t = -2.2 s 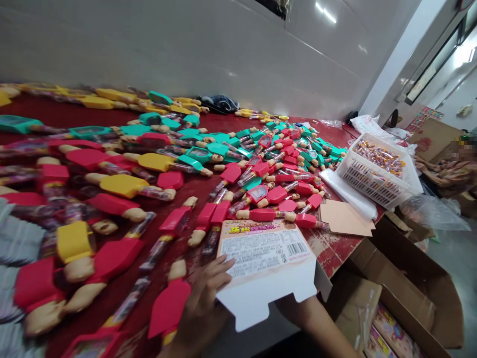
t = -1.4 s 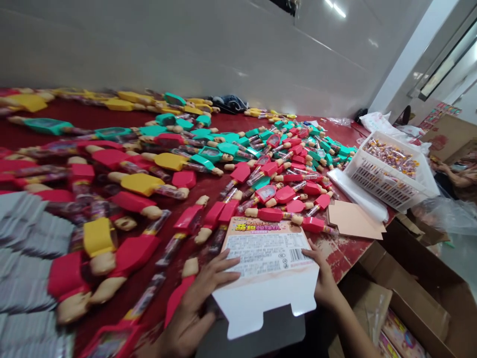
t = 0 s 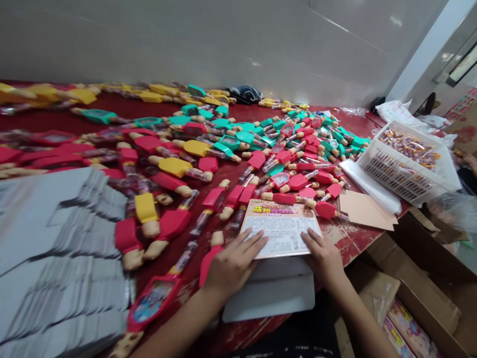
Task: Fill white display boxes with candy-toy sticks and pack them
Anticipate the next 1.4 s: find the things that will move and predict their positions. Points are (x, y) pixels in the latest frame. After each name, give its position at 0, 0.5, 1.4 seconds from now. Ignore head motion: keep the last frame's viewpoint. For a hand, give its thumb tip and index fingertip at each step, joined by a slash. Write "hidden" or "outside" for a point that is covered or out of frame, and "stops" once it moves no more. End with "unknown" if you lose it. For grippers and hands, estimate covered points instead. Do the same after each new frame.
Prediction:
white display box: (277, 249) (280, 252) (296, 178)
left hand: (261, 253)/(267, 239) (250, 313)/(241, 304) (278, 260)/(290, 251)
right hand: (306, 253)/(299, 234) (333, 243)/(338, 229) (302, 193)/(324, 158)

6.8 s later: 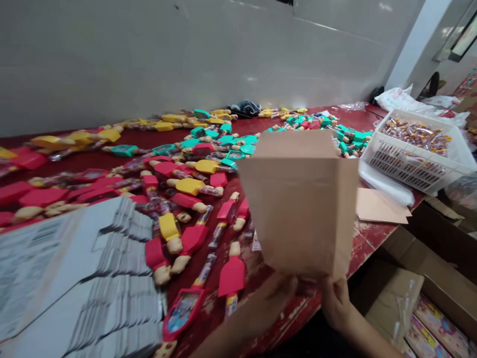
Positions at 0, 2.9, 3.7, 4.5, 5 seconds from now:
white display box: (259, 242) (259, 242) (259, 242) (300, 197) (301, 187)
brown cardboard insert: (300, 204) (289, 210) (294, 222) (296, 241) (302, 256)
right hand: (325, 274)/(308, 256) (319, 207)/(331, 182) (301, 231)/(318, 213) (307, 224)/(314, 226) (317, 242)/(314, 239)

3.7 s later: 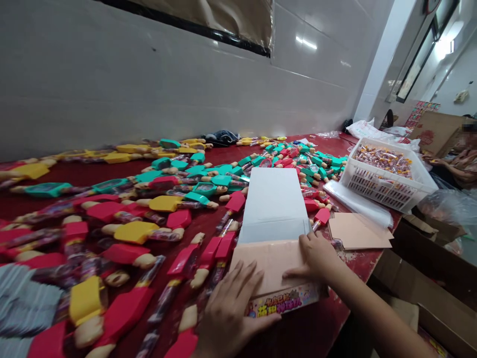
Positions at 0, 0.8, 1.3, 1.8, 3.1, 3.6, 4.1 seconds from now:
white display box: (276, 234) (278, 236) (281, 221) (304, 210) (306, 200) (289, 200) (274, 200)
brown cardboard insert: (272, 266) (275, 291) (284, 310) (294, 292) (278, 283) stops
red candy-toy stick: (183, 345) (183, 345) (183, 345) (183, 345) (292, 286) (255, 311) (245, 279)
left hand: (274, 307)/(261, 272) (278, 321)/(272, 287) unknown
right hand: (281, 277)/(300, 249) (288, 266)/(298, 266) (301, 286)/(299, 281) (304, 278)/(305, 274) (294, 275)/(300, 278) (238, 303)/(236, 304) (211, 289)/(215, 276)

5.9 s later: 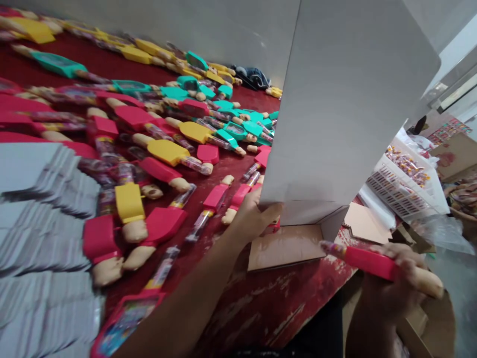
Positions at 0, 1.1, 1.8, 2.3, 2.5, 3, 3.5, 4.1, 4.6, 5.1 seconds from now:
white display box: (317, 174) (322, 178) (323, 181) (335, 191) (333, 183) stops
red candy-toy stick: (274, 225) hidden (269, 223) (283, 221) (284, 222) (287, 210) stops
red candy-toy stick: (374, 264) (274, 241) (276, 235) (284, 233) (282, 232) (285, 228) (280, 226) (287, 228) (286, 225) (284, 228)
red candy-toy stick: (128, 320) (128, 320) (128, 320) (209, 295) (228, 288) (321, 265) (292, 279) (286, 263) (298, 247) (293, 243)
left hand: (283, 205)/(273, 201) (285, 204)/(275, 209) (290, 201)/(280, 207) (301, 202)/(289, 207) (301, 201)/(288, 207) (299, 224)/(288, 185) (294, 224)/(296, 222) (289, 233)/(296, 225) (280, 246)/(296, 225) (288, 243)/(296, 221)
right hand: (388, 256)/(381, 264) (265, 233)/(265, 230) (204, 331)/(205, 331) (152, 353)/(158, 332) (192, 351)/(190, 341) (331, 248)/(345, 248) (294, 284)/(300, 299) (286, 254)/(290, 263) (288, 237)/(291, 242) (276, 240)/(289, 230)

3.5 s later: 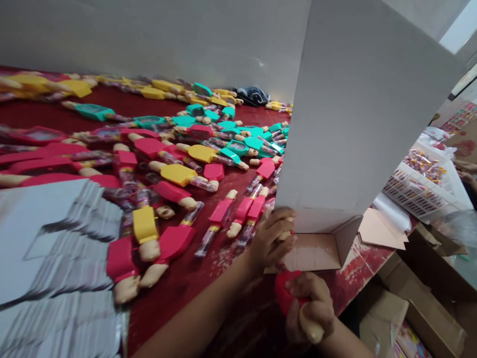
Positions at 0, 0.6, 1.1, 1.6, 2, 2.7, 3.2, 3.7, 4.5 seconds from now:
red candy-toy stick: (294, 293) (285, 276) (298, 258) (295, 254) (288, 252) (277, 252) (277, 252) (277, 252) (280, 247)
yellow candy-toy stick: (145, 224) (145, 224) (145, 224) (145, 224) (145, 224) (142, 219) (175, 216) outside (321, 250)
left hand: (292, 235)/(295, 233) (283, 246)/(294, 236) (274, 261)/(294, 236) (283, 256)/(294, 232) (279, 270)/(294, 228) (182, 220)/(174, 207) (169, 225)/(91, 211) unknown
right hand: (296, 299)/(301, 316) (285, 267)/(288, 277) (286, 249)/(289, 255) (276, 252)/(289, 241) (277, 259)/(287, 234) (308, 302)/(314, 276) (317, 286)/(314, 277) outside/(309, 349) (316, 239)/(318, 246)

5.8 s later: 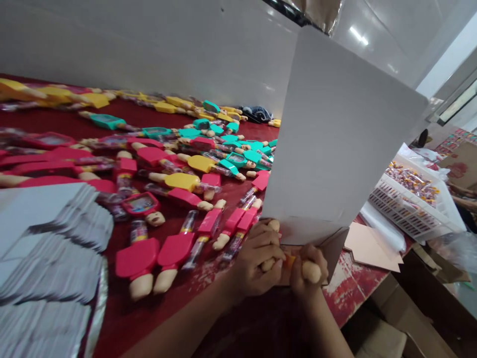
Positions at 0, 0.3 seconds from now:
right hand: (298, 256)/(298, 261) (288, 258)/(288, 262)

